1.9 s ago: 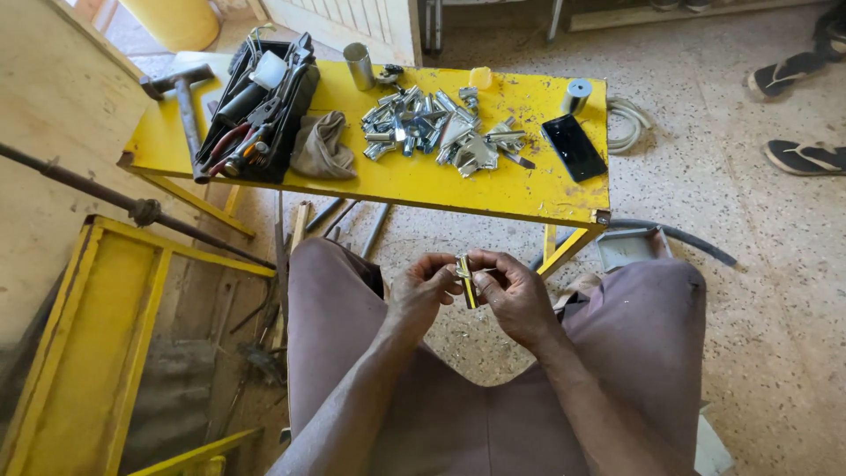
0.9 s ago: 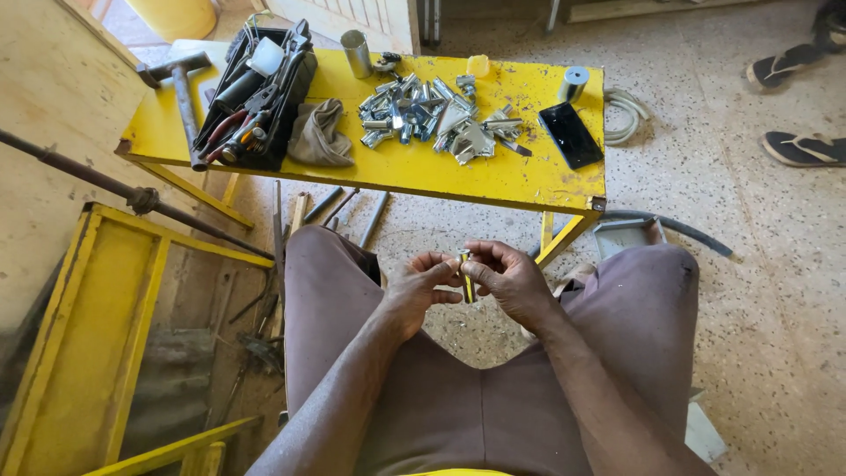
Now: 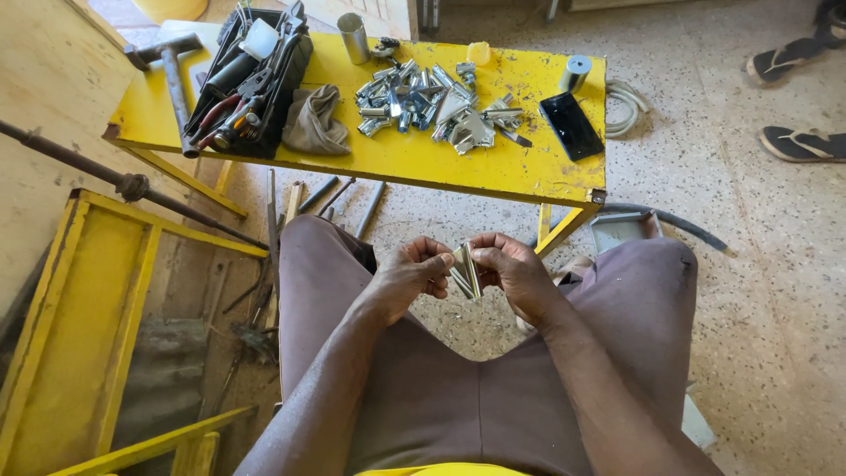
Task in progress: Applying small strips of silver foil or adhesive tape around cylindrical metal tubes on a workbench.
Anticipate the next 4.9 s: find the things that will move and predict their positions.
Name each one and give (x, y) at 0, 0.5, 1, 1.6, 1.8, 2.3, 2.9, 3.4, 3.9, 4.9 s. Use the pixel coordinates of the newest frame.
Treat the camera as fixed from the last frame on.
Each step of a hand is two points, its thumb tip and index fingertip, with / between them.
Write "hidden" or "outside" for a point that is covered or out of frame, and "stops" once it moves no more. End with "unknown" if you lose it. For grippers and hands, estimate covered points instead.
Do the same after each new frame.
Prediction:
small roll of silver foil: (471, 270) (476, 264) (475, 258) (478, 254) (481, 252) (482, 256) (491, 257) (487, 254) (486, 239) (465, 263)
torn piece of silver foil: (459, 275) (461, 273) (459, 258) (463, 259) (461, 255) (461, 257) (420, 157) (431, 132) (443, 104) (443, 104)
left hand: (449, 254)/(448, 258) (445, 251)/(447, 254) (433, 236)/(447, 261) (459, 254)/(454, 259) (454, 252)/(451, 254) (454, 251)/(449, 253) (417, 144)/(414, 151) (420, 84)/(422, 94) (461, 243)/(461, 242) (456, 252)/(458, 231)
right hand: (478, 251)/(469, 249) (474, 251)/(469, 240) (485, 243)/(474, 236) (488, 240)/(476, 233) (495, 238)/(476, 229) (494, 240)/(477, 230) (503, 243)/(486, 234) (499, 238)/(483, 229) (503, 229)/(482, 210) (476, 256)/(473, 243)

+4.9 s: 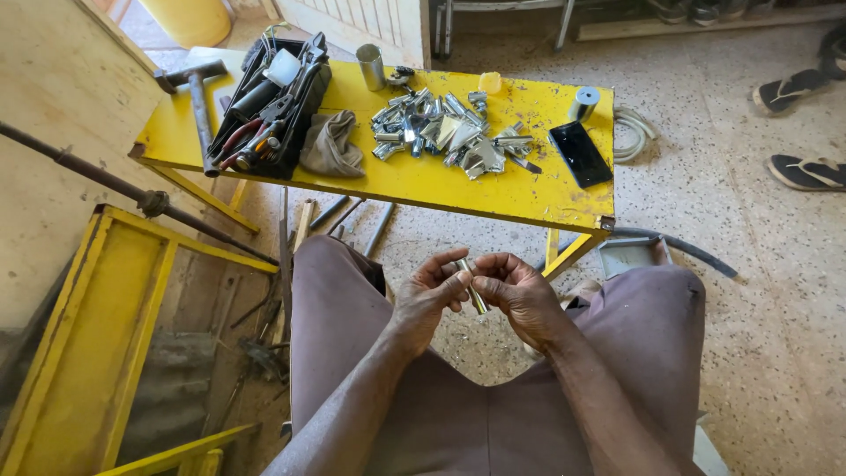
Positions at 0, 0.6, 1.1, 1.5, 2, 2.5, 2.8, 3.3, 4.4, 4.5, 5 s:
small roll of silver foil: (472, 286) (471, 283) (472, 284) (476, 282) (474, 283) (477, 280) (474, 278) (475, 276) (476, 275) (477, 276) (507, 242)
left hand: (463, 275)/(465, 254) (457, 273)/(464, 251) (461, 276)/(458, 254) (458, 274)/(463, 271) (462, 273)/(460, 279) (464, 279)/(464, 279) (465, 278)/(460, 281) (464, 278)/(467, 275) (468, 279)/(467, 280) (469, 279)/(470, 281) (412, 249)/(418, 244)
right hand: (483, 279)/(480, 266) (485, 277)/(480, 262) (479, 281)/(473, 267) (490, 274)/(475, 264) (478, 279)/(472, 264) (480, 276)/(476, 260) (481, 275)/(484, 267) (481, 277)/(478, 268) (482, 276)/(482, 270) (484, 277)/(483, 271) (512, 246)/(511, 239)

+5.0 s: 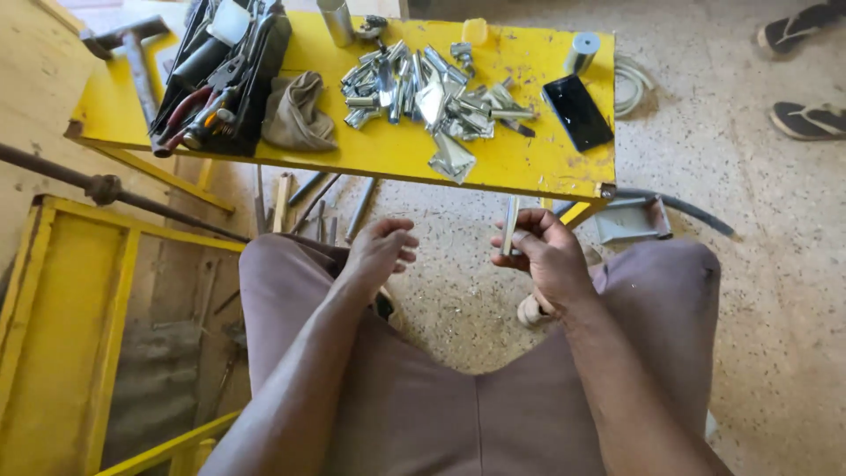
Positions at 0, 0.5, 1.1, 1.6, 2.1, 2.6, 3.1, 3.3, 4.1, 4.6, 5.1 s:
small roll of silver foil: (510, 226) (506, 198) (501, 150) (570, 146) (536, 134) (566, 179) (531, 142) (531, 117) (540, 110) (514, 119) (505, 113)
pile of silver foil scraps: (430, 97) (430, 97) (430, 97) (430, 97) (430, 97) (430, 97) (430, 97) (427, 59) (427, 76) (424, 80) (418, 87)
left hand: (404, 233)/(411, 226) (375, 226)/(386, 223) (395, 229)/(403, 225) (330, 160)/(336, 148) (332, 262)/(335, 248) (495, 242)/(494, 229) (522, 203)/(524, 193) (513, 174)/(518, 163) (445, 126)/(448, 109) (457, 134)/(466, 117) (497, 117)/(493, 103)
right hand: (516, 231)/(515, 222) (516, 200)/(510, 191) (506, 156)/(503, 142) (561, 146)/(550, 136) (543, 144)/(543, 129) (567, 183)/(568, 174) (536, 143)/(539, 136) (537, 121)/(539, 108) (543, 119)/(549, 106) (516, 124)/(525, 111) (503, 132)/(517, 108)

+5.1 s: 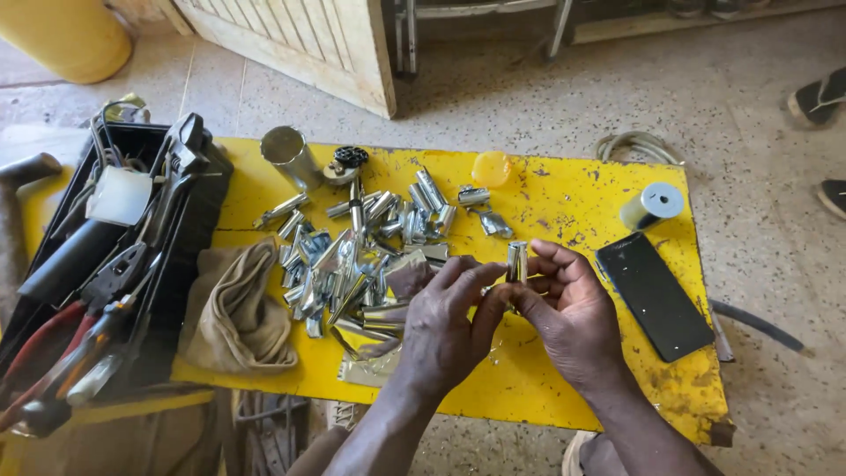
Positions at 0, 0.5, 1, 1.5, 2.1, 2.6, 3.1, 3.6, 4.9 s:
left hand: (507, 288)/(500, 265) (493, 271)/(490, 249) (489, 273)/(489, 253) (489, 272)/(488, 248) (489, 271)/(485, 253) (494, 273)/(488, 256) (498, 278)/(495, 262) (494, 274)/(495, 265) (486, 270)/(491, 270)
right hand: (514, 291)/(532, 248) (510, 297)/(524, 259) (507, 294)/(521, 257) (506, 295)/(520, 255) (506, 294)/(519, 252) (505, 289)/(522, 272) (503, 287)/(514, 276) stops

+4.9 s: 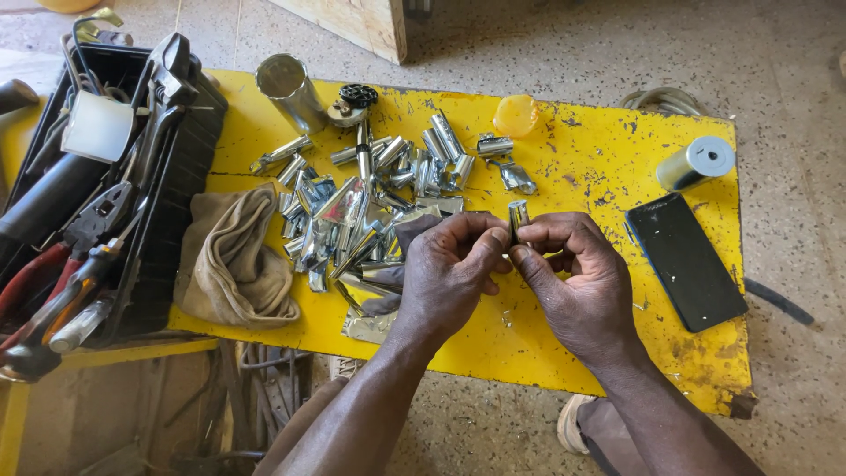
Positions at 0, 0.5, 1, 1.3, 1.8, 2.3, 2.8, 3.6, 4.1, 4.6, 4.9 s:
small roll of silver foil: (520, 230) (521, 231) (524, 233) (517, 230) (521, 227) (525, 224) (528, 222) (534, 228) (530, 229) (530, 235) (545, 303)
left hand: (501, 232)/(506, 232) (500, 233)/(505, 229) (506, 230)/(499, 237) (507, 233)/(502, 238) (503, 230)/(509, 234) (509, 239)/(513, 233) (516, 244)/(515, 241) (498, 231)/(499, 233) (523, 243)/(505, 217) (530, 248)/(514, 230) (542, 310)/(528, 292)
right hand: (518, 255)/(526, 239) (525, 252)/(535, 232) (534, 249)/(541, 224) (520, 259)/(522, 241) (519, 257)/(525, 245) (526, 250)/(528, 241) (535, 244)/(536, 240) (552, 240)/(545, 233) (541, 245)/(540, 239) (537, 254)/(543, 249) (551, 323)/(559, 319)

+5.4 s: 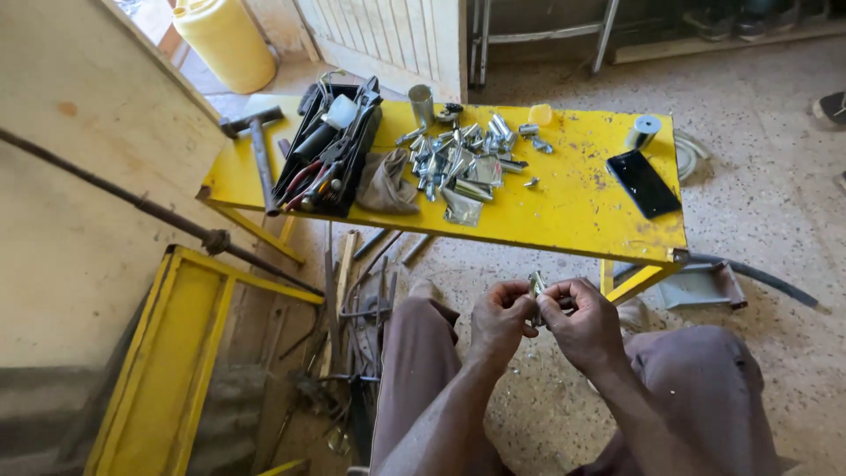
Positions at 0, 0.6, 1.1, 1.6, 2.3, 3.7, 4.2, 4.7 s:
small roll of silver foil: (538, 294) (540, 261) (539, 204) (531, 209) (538, 196) (530, 209) (546, 209) (549, 207)
left hand: (531, 294)/(529, 287) (523, 263)/(526, 263) (520, 215)/(515, 209) (523, 217)/(514, 205) (528, 201)/(525, 189) (526, 204)/(523, 205) (522, 201)/(523, 204) (518, 200)/(516, 205)
right hand: (542, 297)/(546, 297) (544, 267)/(552, 268) (542, 216)/(547, 215) (533, 215)/(539, 212) (538, 204)/(543, 201) (537, 215)/(538, 212) (558, 207)/(558, 206) (569, 201)/(559, 200)

